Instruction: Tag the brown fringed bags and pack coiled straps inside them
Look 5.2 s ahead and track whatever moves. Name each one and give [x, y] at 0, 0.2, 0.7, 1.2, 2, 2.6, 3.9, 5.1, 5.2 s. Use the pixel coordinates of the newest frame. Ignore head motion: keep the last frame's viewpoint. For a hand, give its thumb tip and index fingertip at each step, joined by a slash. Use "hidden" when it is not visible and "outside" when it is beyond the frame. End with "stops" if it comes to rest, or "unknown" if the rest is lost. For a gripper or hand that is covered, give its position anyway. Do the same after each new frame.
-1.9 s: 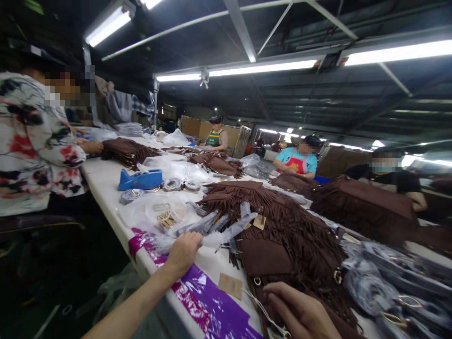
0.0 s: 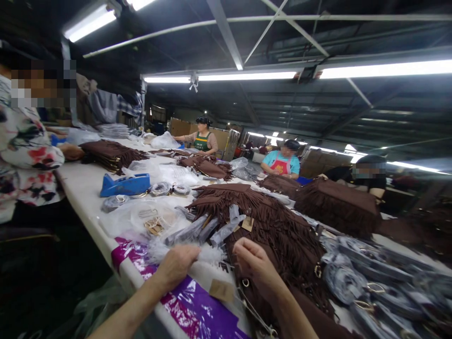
brown fringed bag: [311, 318] [311, 318] [311, 318] [311, 318] hidden outside outside outside outside
left hand: [194, 256]/[199, 258] [193, 256]/[198, 259] [204, 263]/[217, 250] outside outside [325, 312]/[321, 321] [317, 304]/[317, 311] [312, 329]/[305, 329] [317, 329]/[307, 329]
right hand: [233, 245]/[236, 255] [237, 246]/[245, 254] [311, 266]/[306, 274] outside outside outside outside [327, 335]/outside [327, 336]/outside

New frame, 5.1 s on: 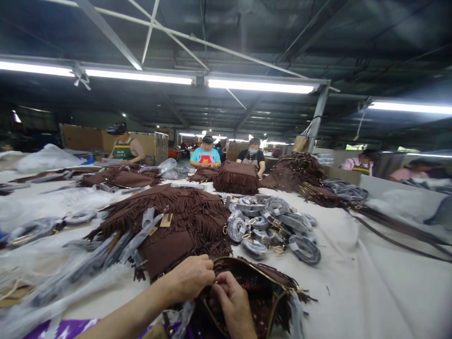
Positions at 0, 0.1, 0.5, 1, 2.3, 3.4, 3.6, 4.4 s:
brown fringed bag: [251, 297] [252, 295] [261, 285] hidden [261, 299] [258, 299] [256, 297] [250, 294]
coiled strap in plastic wrap: [237, 228] [237, 228] [237, 228] [237, 225] [199, 261] [193, 273] [191, 274] [196, 273]
left hand: [209, 284]/[205, 288] [210, 281]/[204, 287] [238, 227]/[235, 237] [244, 228]/[242, 228] [210, 253]/[213, 259] [221, 260]/[223, 271] [225, 268]/[227, 279] [223, 288]/[218, 301]
right hand: [212, 281]/[213, 288] [212, 281]/[213, 288] [224, 266]/[219, 276] unknown

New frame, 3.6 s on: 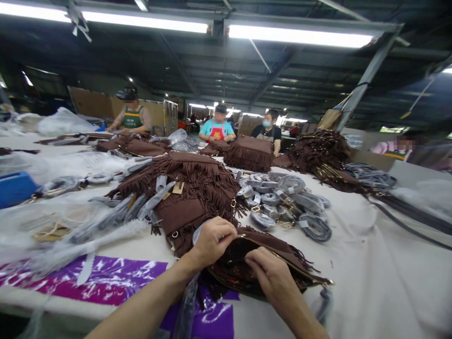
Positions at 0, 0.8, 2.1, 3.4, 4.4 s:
brown fringed bag: [265, 261] [259, 258] [254, 262] [264, 268] [257, 261]
coiled strap in plastic wrap: [203, 235] [208, 236] [211, 239] [248, 283] hidden
left hand: [235, 234]/[237, 243] [232, 250]/[227, 260] [202, 235]/[202, 232] [224, 245]/[229, 250] [220, 250]/[221, 255]
right hand: [247, 262]/[246, 273] [241, 254]/[239, 256] [258, 257]/[250, 254] [272, 294]/[254, 275] unknown

